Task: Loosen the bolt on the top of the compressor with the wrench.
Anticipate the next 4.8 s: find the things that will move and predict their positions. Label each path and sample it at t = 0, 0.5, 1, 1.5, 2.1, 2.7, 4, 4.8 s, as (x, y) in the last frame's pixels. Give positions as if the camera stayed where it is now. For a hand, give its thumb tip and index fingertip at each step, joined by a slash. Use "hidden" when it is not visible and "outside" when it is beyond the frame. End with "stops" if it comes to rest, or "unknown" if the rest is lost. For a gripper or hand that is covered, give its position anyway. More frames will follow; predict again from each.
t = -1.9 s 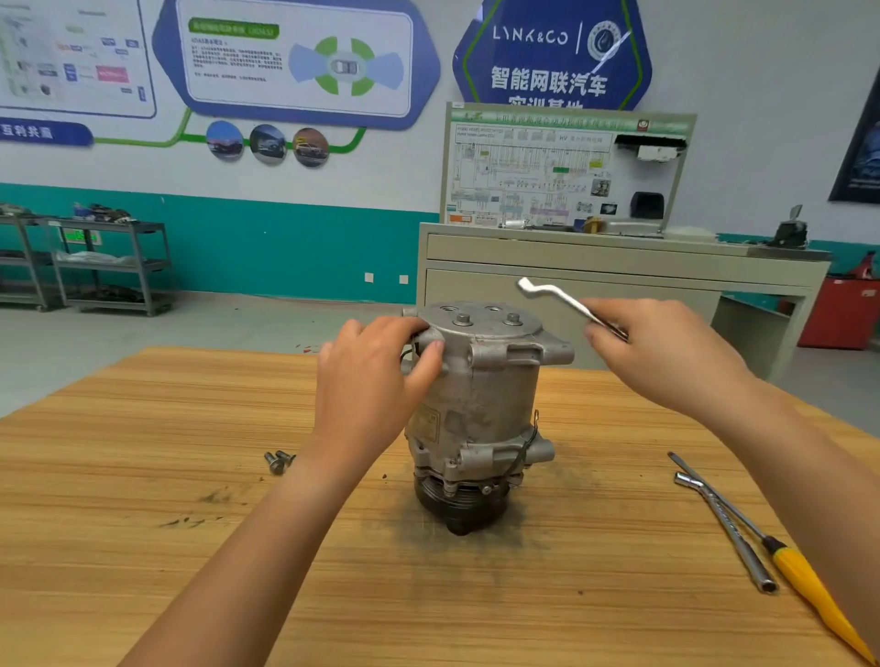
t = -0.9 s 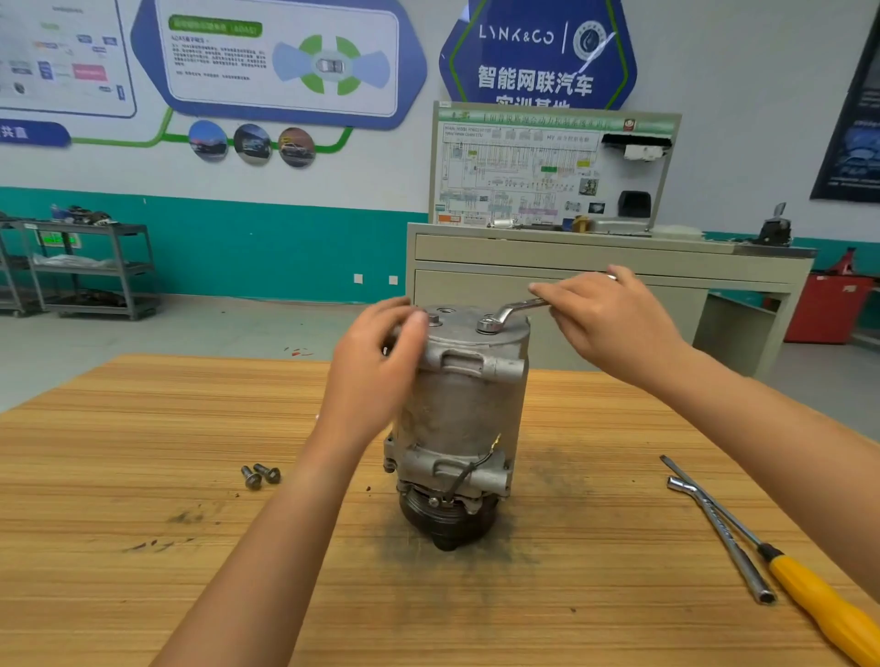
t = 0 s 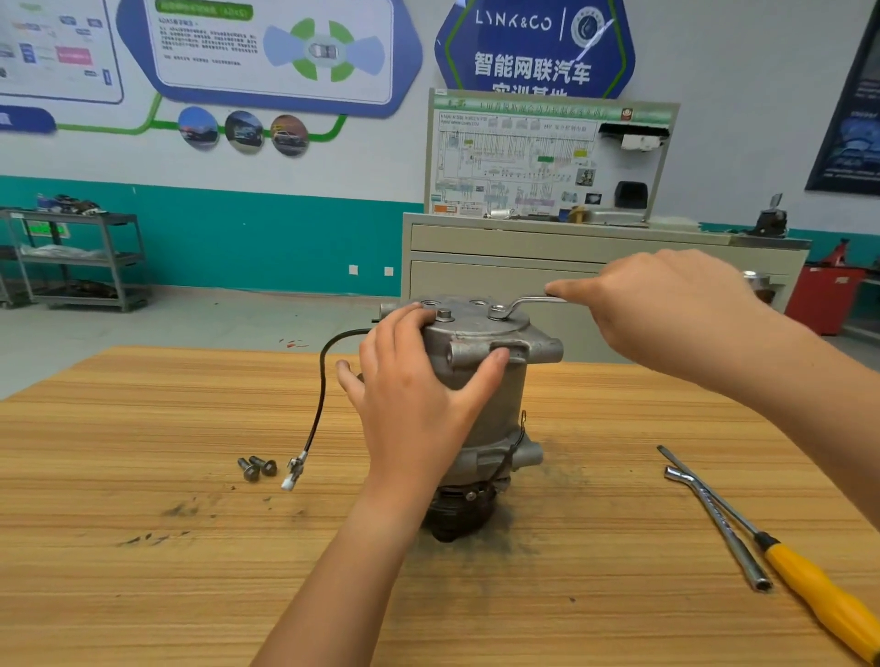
silver offset ring wrench: (605, 293) (577, 294) (586, 180) (593, 300) (532, 283) (595, 305) (595, 292) (601, 294)
left hand: (507, 344)/(438, 313) (475, 337)/(438, 308) stops
right hand: (592, 272)/(523, 254) (577, 300)/(569, 289) (576, 205)/(559, 179) (606, 275)/(525, 262) (532, 282)/(534, 276) (585, 306)/(540, 268) (582, 289)/(549, 268) (626, 290)/(573, 276)

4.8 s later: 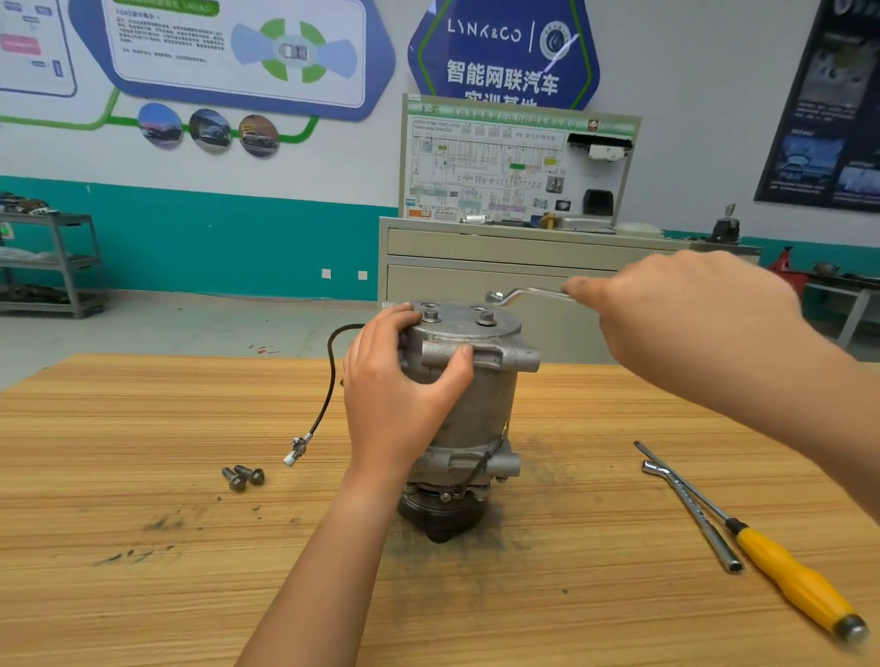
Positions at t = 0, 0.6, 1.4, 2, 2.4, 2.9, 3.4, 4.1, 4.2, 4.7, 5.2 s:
silver offset ring wrench: (591, 298) (587, 309) (586, 312) (562, 302) (585, 212) (590, 315) (584, 314) (581, 306) (588, 315) (579, 319) (451, 272)
right hand: (615, 295)/(565, 282) (595, 314)/(590, 317) (582, 305)/(541, 282) (573, 312)/(563, 305) (567, 226)/(563, 229) (591, 307)/(560, 291) (614, 339)/(606, 343) (595, 306)/(537, 258) (602, 314)/(527, 264) (592, 346)/(582, 323) (432, 269)/(427, 290)

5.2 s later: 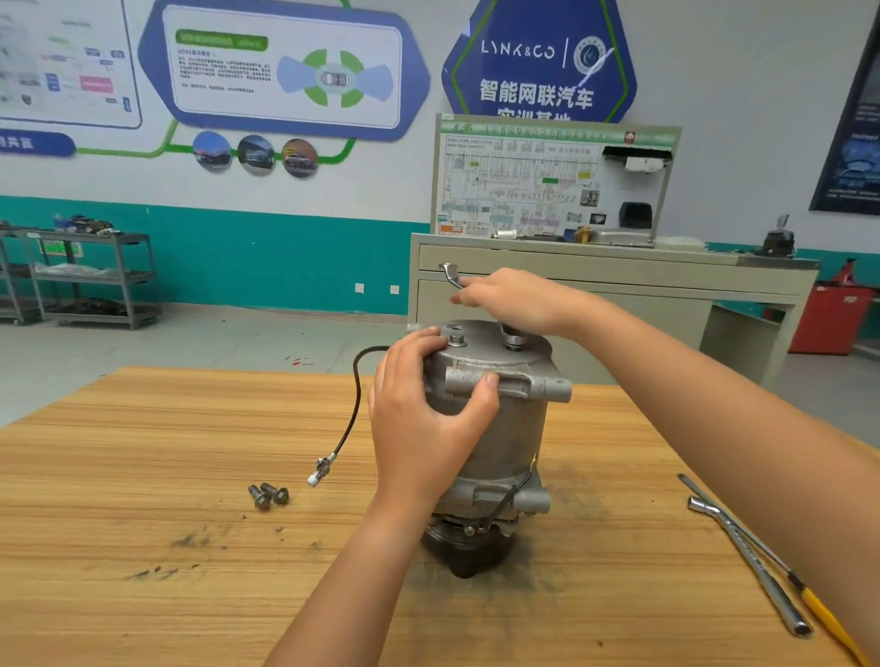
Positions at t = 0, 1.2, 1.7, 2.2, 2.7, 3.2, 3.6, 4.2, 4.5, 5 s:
silver offset ring wrench: (478, 293) (665, 313) (527, 306) (387, 317) (569, 310) (381, 303) (628, 335) (394, 296) (588, 362) (490, 300)
right hand: (459, 290)/(454, 311) (750, 245)/(701, 272) (513, 277)/(527, 272) (333, 345)/(369, 326) (568, 298)/(568, 308) (288, 314)/(344, 315) (712, 285)/(676, 320) (332, 297)/(357, 285) (544, 345)/(524, 367) (443, 278)/(461, 289)

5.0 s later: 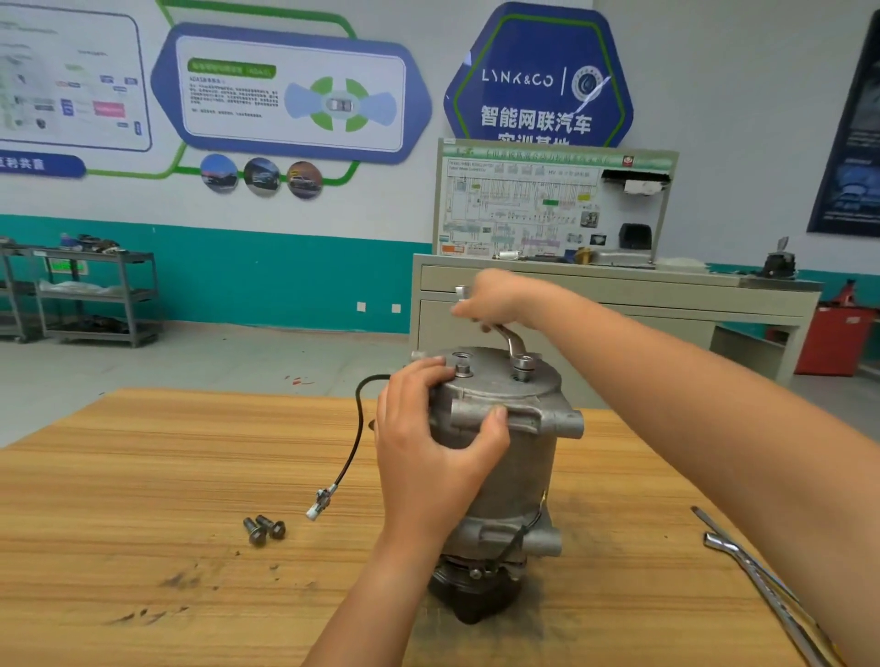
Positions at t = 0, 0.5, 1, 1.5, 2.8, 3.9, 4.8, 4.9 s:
silver offset ring wrench: (495, 326) (651, 378) (410, 314) (634, 348) (411, 334) (494, 304) (605, 301) (598, 314)
steel flange bolt: (523, 370) (529, 371) (526, 370) (525, 370) (523, 361) (521, 365) (305, 349) (206, 443)
left hand: (500, 406)/(464, 367) (493, 411)/(459, 365) (496, 411)/(461, 366) (504, 407)/(465, 364) (493, 400)/(473, 375) (504, 403)/(468, 373) (319, 317)/(330, 314) (224, 414)/(231, 410)
right hand: (448, 304)/(465, 315) (707, 339)/(668, 381) (386, 307)/(389, 323) (679, 322)/(663, 335) (341, 327)/(354, 341) (475, 284)/(472, 290) (602, 326)/(598, 298) (583, 327)/(586, 317)

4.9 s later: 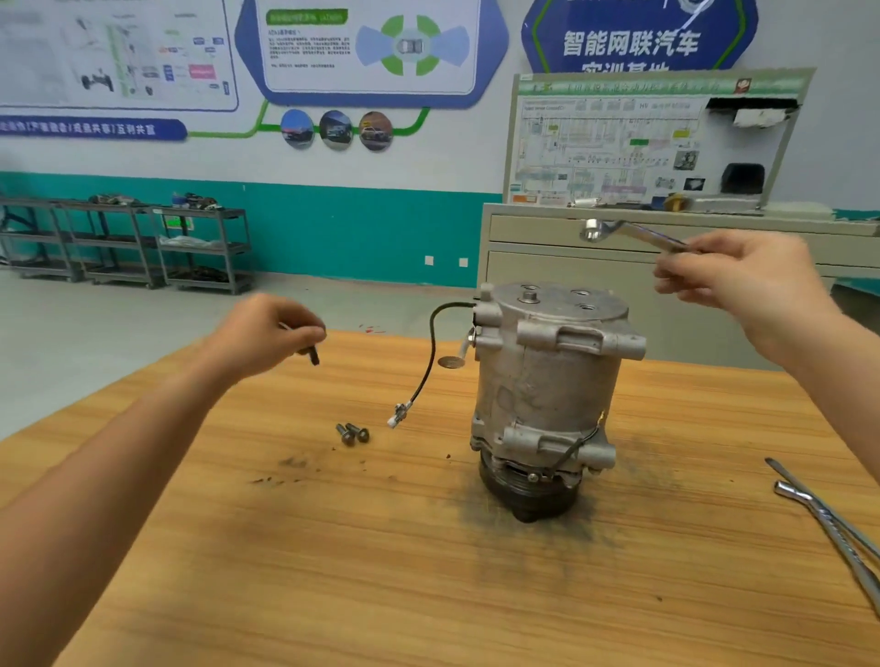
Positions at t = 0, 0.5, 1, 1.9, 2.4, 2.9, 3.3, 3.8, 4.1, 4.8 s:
silver offset ring wrench: (674, 245) (679, 263) (634, 289) (615, 299) (612, 300) (609, 302) (652, 298) (581, 271) (590, 273) (471, 263)
steel flange bolt: (311, 352) (320, 434) (326, 428) stops
left hand: (322, 331)/(327, 329) (329, 438)/(334, 422) (497, 287)/(505, 280) (515, 287)/(488, 268) (507, 288)/(479, 268) (530, 317)/(491, 273) (513, 306)/(491, 278) (516, 309)/(501, 280) stops
right hand: (657, 258)/(660, 248) (669, 282)/(673, 278) (650, 273)/(587, 247) (616, 336)/(615, 347) unknown

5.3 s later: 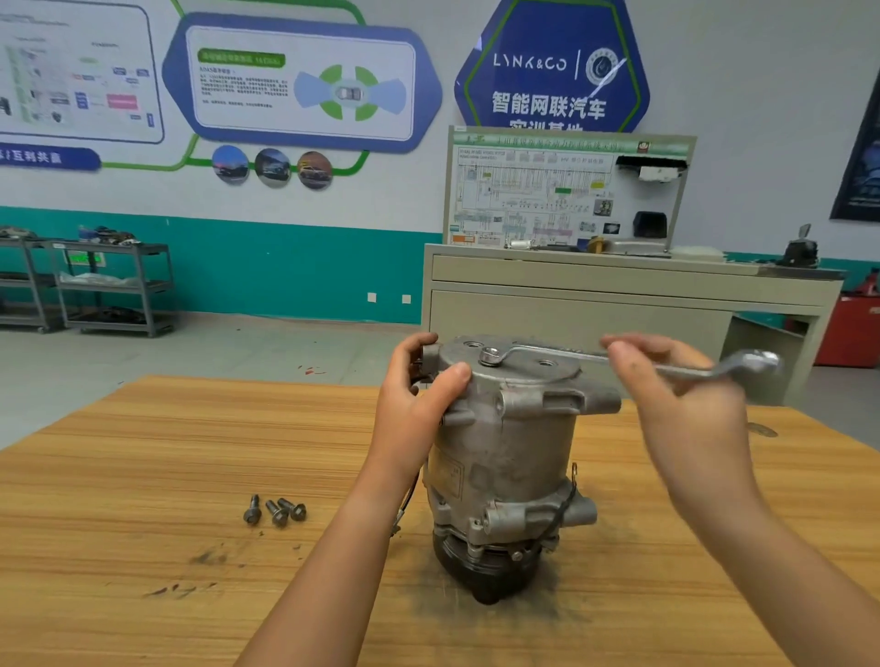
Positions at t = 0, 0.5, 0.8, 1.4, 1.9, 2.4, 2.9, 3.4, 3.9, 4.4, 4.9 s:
silver offset ring wrench: (608, 359) (384, 322) (583, 389) (440, 309) (618, 367) (476, 315) (599, 372) (479, 314) (622, 366) (478, 320) (616, 353)
left hand: (483, 371)/(457, 333) (485, 368)/(459, 344) (468, 369)/(450, 337) (470, 371)/(450, 334) (472, 371)/(450, 335) (471, 371)/(450, 332) (473, 368)/(452, 334) (466, 367)/(450, 332) stops
right hand: (613, 334)/(600, 337) (348, 334)/(363, 340) (548, 359)/(525, 396) (417, 305)/(412, 302) (665, 316)/(623, 363) (442, 295)/(459, 315) (655, 342)/(627, 403) (443, 305)/(454, 313) (657, 314)/(654, 373) (395, 317)/(422, 306) (646, 313)/(611, 341)

